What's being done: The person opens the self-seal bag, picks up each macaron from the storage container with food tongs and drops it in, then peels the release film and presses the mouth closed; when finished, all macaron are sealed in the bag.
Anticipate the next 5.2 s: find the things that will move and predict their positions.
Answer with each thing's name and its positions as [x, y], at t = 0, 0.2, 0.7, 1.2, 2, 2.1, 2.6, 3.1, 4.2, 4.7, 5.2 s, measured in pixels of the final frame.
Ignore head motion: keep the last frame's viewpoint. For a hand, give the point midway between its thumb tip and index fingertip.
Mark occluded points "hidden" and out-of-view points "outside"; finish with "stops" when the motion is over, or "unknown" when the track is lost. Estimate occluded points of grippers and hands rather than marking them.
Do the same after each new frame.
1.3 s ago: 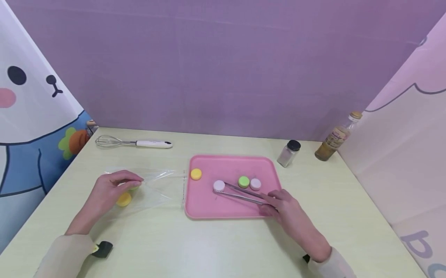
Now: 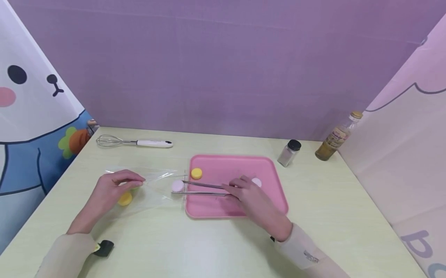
metal food tongs: [213, 191] [204, 191] [188, 193] [176, 196] [169, 200] [169, 200] [186, 198] [210, 197] [263, 204] [280, 208] [294, 208]
lilac macaron: [178, 186] [170, 188] [153, 195] [141, 200] [135, 206] stops
right hand: [222, 194] [214, 194] [199, 197] [190, 200] [184, 201] [184, 201] [199, 199] [223, 199] [277, 212] [294, 217] [308, 220]

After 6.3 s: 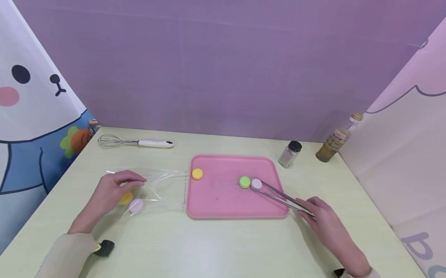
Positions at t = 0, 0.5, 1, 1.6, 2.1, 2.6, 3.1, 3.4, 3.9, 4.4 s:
metal food tongs: [286, 201] [287, 200] [283, 200] [256, 201] [232, 195] [211, 191] [196, 190] [185, 190] [177, 190] [179, 192]
lilac macaron: [256, 184] [257, 183] [253, 184] [223, 188] [198, 186] [177, 185] [161, 188] [151, 189] [143, 191] [143, 192]
right hand: [295, 208] [297, 208] [294, 208] [267, 209] [242, 199] [219, 194] [202, 193] [192, 193] [185, 194] [187, 195]

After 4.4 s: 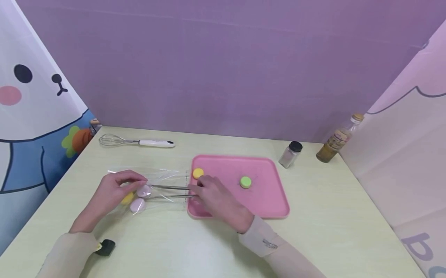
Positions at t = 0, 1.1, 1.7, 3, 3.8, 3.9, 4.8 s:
metal food tongs: [180, 192] [214, 193] [237, 191] [228, 182] [229, 182] [229, 182] [212, 189]
yellow macaron: [198, 173] [198, 173] [198, 173] [198, 173] [200, 173] [200, 172] [180, 183]
right hand: [188, 195] [225, 197] [246, 195] [236, 188] [237, 188] [237, 188] [221, 193]

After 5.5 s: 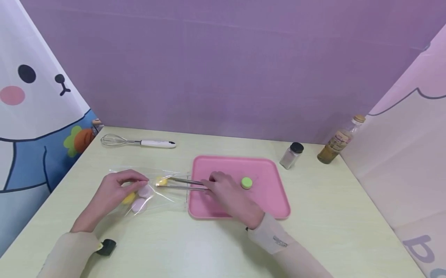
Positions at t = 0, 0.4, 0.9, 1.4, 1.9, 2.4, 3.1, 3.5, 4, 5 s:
metal food tongs: [192, 185] [186, 183] [183, 184] [186, 185] [199, 188] [217, 193] [255, 204] [275, 209] [286, 205] [276, 199]
yellow macaron: [162, 181] [154, 179] stops
right hand: [200, 189] [193, 186] [190, 186] [194, 188] [207, 193] [229, 196] [268, 213] [289, 217] [298, 216] [282, 207]

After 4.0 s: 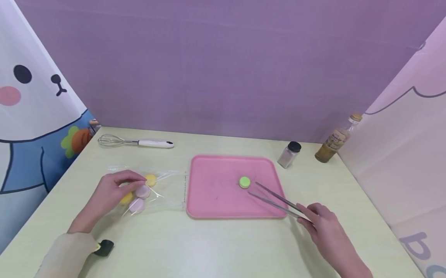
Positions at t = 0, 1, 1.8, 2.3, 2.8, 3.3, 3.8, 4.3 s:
metal food tongs: [284, 204] [274, 198] [271, 197] [249, 195] [225, 193] [201, 190] [188, 191] [189, 192]
green macaron: [245, 182] [244, 182] [241, 180] [217, 182] [192, 184] [169, 185] [156, 187] [157, 190]
right hand: [295, 214] [280, 206] [279, 205] [258, 201] unknown

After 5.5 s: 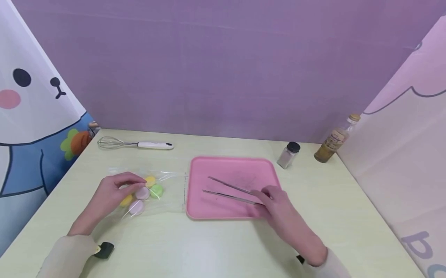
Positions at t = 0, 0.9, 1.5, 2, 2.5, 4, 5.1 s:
metal food tongs: [240, 194] [318, 201] [317, 199] [318, 200] [313, 202] stops
left hand: [143, 184] [142, 184] [143, 185] [144, 185] [147, 187] [176, 167] [165, 161]
right hand: [250, 201] [325, 208] [326, 206] [325, 210] [302, 204] [169, 226] [168, 216]

